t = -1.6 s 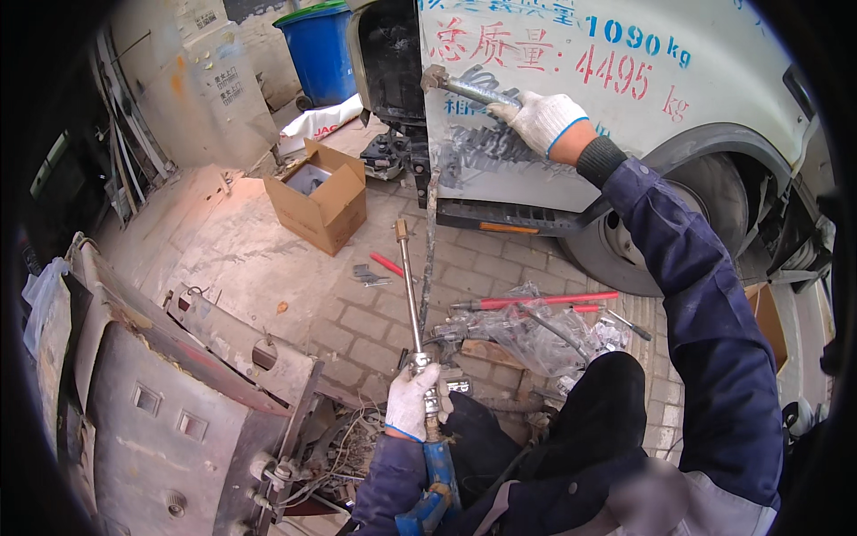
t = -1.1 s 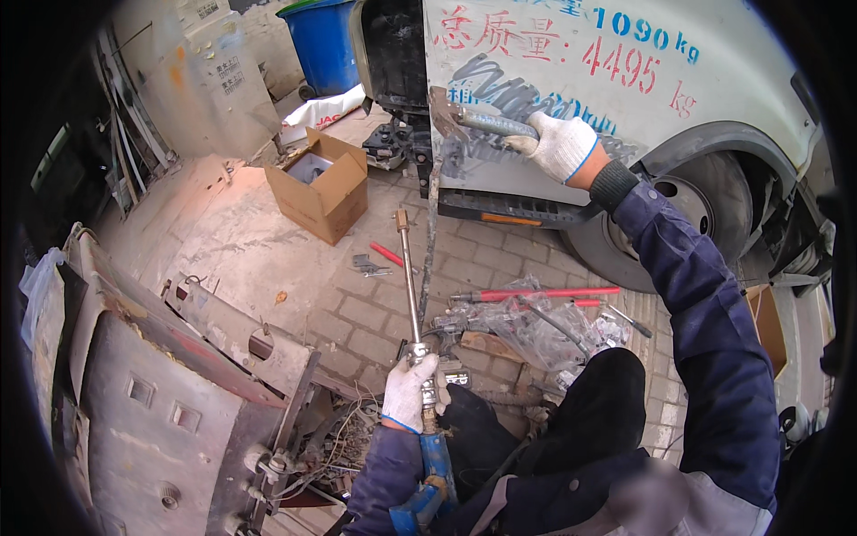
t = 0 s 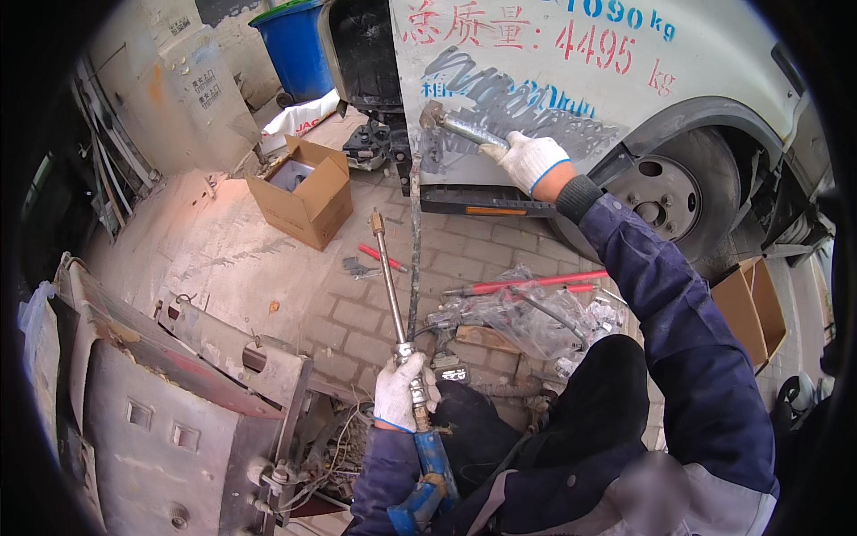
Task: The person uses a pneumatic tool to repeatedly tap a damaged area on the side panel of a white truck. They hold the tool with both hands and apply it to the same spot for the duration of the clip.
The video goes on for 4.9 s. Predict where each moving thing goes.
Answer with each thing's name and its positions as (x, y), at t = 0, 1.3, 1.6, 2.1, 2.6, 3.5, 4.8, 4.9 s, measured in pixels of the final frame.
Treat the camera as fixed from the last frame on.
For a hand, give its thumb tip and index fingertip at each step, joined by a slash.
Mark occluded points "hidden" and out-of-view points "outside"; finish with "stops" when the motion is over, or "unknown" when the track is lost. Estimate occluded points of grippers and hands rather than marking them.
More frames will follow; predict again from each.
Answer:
slide hammer dent puller with blue handle: (410, 367) (453, 363) (485, 360) (493, 362) (507, 305) (521, 295) (527, 292) (528, 291)
left hand: (415, 355)/(421, 358) (456, 363)/(462, 358) (489, 379)/(489, 361) (436, 477)/(437, 441) (494, 464)/(450, 409) (525, 453)/(493, 436) (536, 453)/(510, 443) (537, 452)/(510, 442)
right hand: (508, 160)/(478, 143) (607, 388)/(605, 391) (612, 282)/(605, 274) (506, 273)/(499, 320) (540, 196)/(511, 245) (538, 185)/(520, 233) stops

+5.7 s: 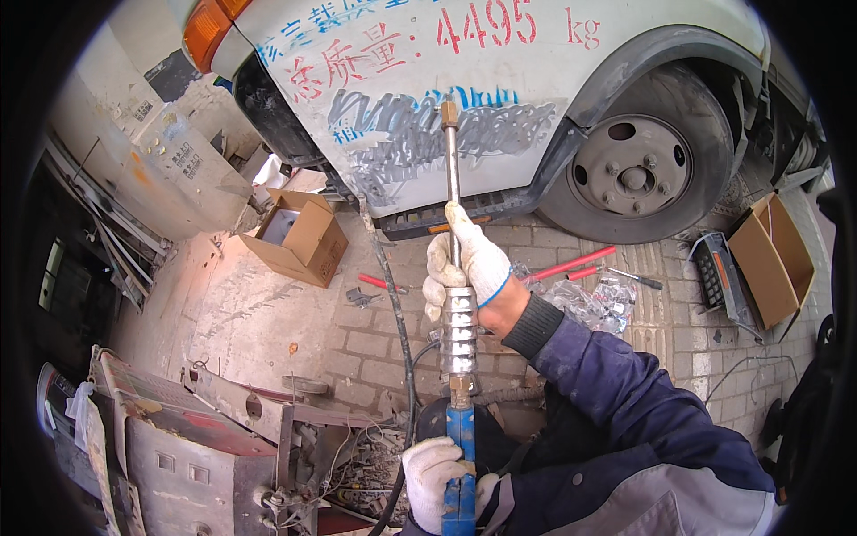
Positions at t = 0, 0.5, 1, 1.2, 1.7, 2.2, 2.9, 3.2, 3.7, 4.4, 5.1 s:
slide hammer dent puller with blue handle: (459, 322) (463, 334) (465, 337) (461, 344) (463, 334) (459, 330) (464, 330) (447, 337) (442, 332) (443, 335) (444, 347)
left hand: (503, 474)/(467, 463) (500, 475)/(472, 452) (500, 483)/(467, 462) (497, 482)/(467, 463) (490, 477)/(466, 459) (492, 476)/(480, 461) (489, 476)/(482, 460) (486, 477)/(469, 462) (481, 472)/(458, 464) (478, 472)/(458, 456) (481, 480)/(461, 468)
right hand: (457, 203)/(441, 260) (433, 190)/(431, 215) (446, 261)/(447, 282) (429, 170)/(427, 196) (462, 177)/(440, 205) (466, 155)/(467, 190) (473, 167)/(477, 213) (449, 182)/(444, 228) (445, 182)/(437, 227) (415, 221)/(419, 253) (415, 190)/(411, 214)

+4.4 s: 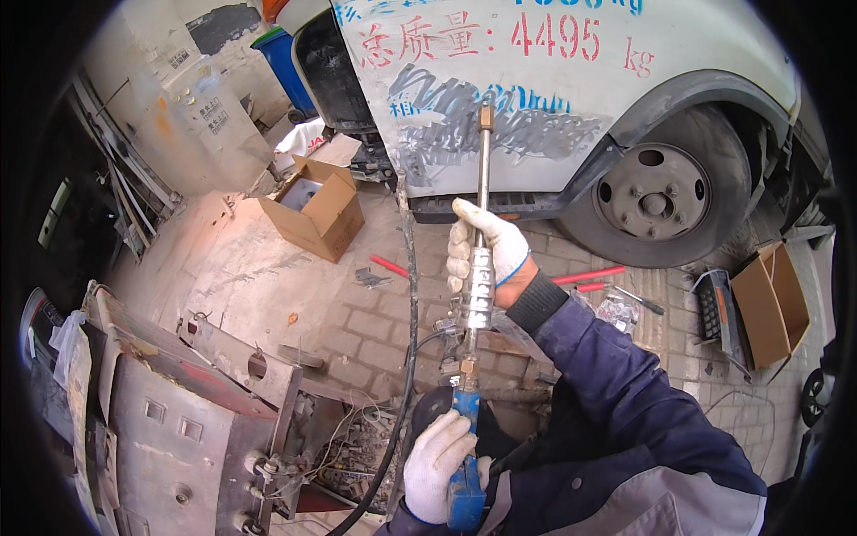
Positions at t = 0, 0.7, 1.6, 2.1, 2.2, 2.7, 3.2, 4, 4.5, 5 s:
slide hammer dent puller with blue handle: (475, 314) (478, 324) (471, 317) (472, 319) (477, 321) (477, 320) (473, 317) (399, 300) (410, 301) (429, 302)
right hand: (460, 202)/(461, 232) (469, 171)/(464, 193) (491, 178)/(487, 226) (495, 183)/(483, 234) (503, 189)/(489, 239) (501, 193)/(485, 240) (483, 187)/(460, 237) (437, 175)/(397, 202) (444, 176)/(417, 211) (450, 192)/(429, 233)

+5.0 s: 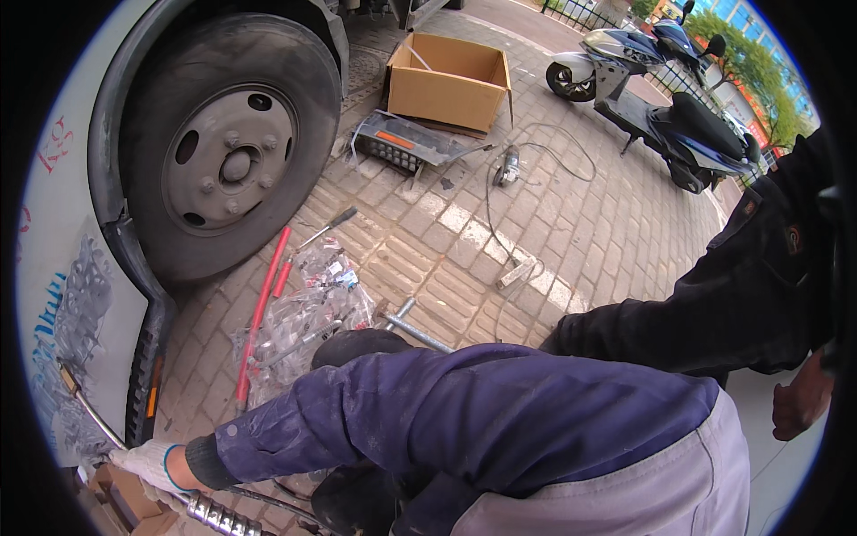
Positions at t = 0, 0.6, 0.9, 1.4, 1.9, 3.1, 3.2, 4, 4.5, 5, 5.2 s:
slide hammer dent puller with blue handle: (214, 515) (227, 519) (228, 507) (231, 509) (231, 511) (225, 510) (226, 510) (232, 494) (231, 491) stops
right hand: (117, 447)/(151, 486) (126, 468)/(142, 487) (166, 477)/(184, 490) (175, 484)/(193, 502) (115, 400)/(144, 446) (111, 403)/(143, 453) (112, 399)/(144, 453) (123, 365)/(154, 420) (127, 361)/(155, 419) (130, 359)/(157, 418) (133, 355)/(164, 412)

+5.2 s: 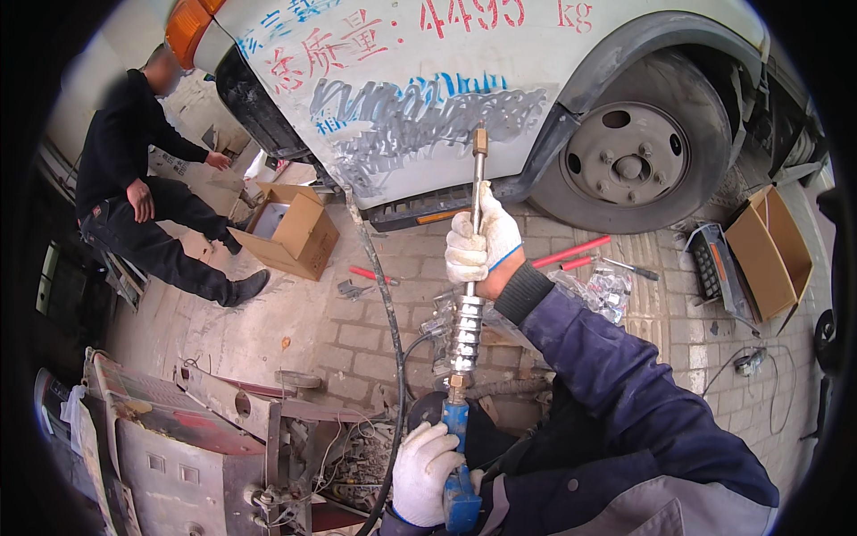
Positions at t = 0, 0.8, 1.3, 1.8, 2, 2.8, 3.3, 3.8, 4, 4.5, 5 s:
slide hammer dent puller with blue handle: (467, 330) (464, 343) (477, 345) (473, 335) (471, 333) (477, 334) (474, 332) (476, 331) (475, 331) (472, 345) (479, 341)
left hand: (477, 473)/(466, 457) (477, 472)/(463, 456) (484, 476)/(468, 462) (481, 473)/(464, 456) (477, 474)/(461, 459) (476, 471)/(466, 453) (480, 469)/(470, 446) (481, 470)/(473, 447) (481, 468)/(467, 445) (479, 476)/(460, 458) (483, 472)/(446, 427)
right hand: (492, 185)/(480, 237) (452, 196)/(450, 222) (460, 185)/(453, 209) (475, 206)/(462, 229) (475, 199)/(455, 232) (502, 193)/(489, 235) (499, 192)/(483, 234) (495, 191)/(474, 232) (471, 222)/(460, 264) (460, 256)/(457, 273) (463, 228)/(463, 245)

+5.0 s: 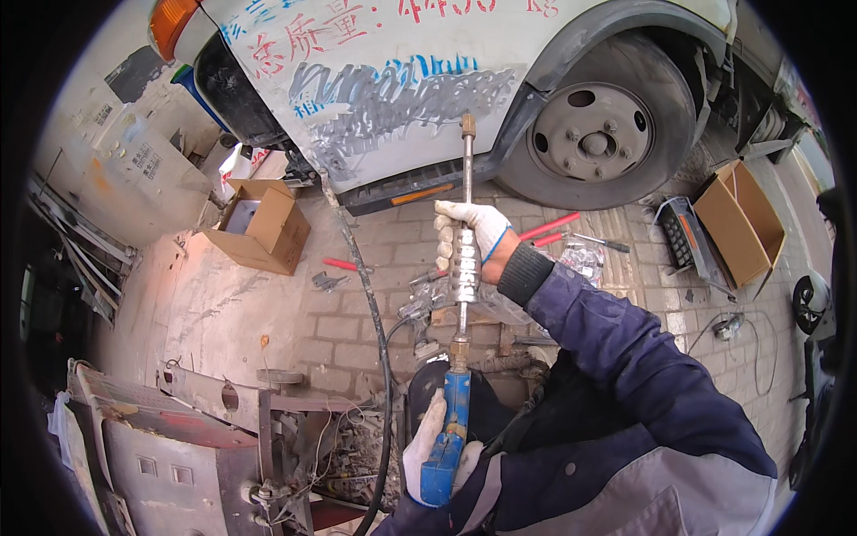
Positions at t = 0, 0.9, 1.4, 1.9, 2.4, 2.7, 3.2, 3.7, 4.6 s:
left hand: (481, 443)/(439, 399) (471, 439)/(441, 408) (469, 441)/(442, 406) (461, 433)/(439, 397) (467, 435)/(443, 402) (474, 436)/(452, 417) (472, 435)/(452, 411) (479, 432)/(457, 406) (471, 433)/(447, 407)
right hand: (440, 201)/(440, 218) (466, 176)/(445, 213) (460, 177)/(448, 215) (470, 181)/(461, 208) (464, 184)/(456, 211) (466, 185)/(456, 213) (463, 184)/(456, 211) (454, 191)/(455, 210) (445, 240)/(446, 259)

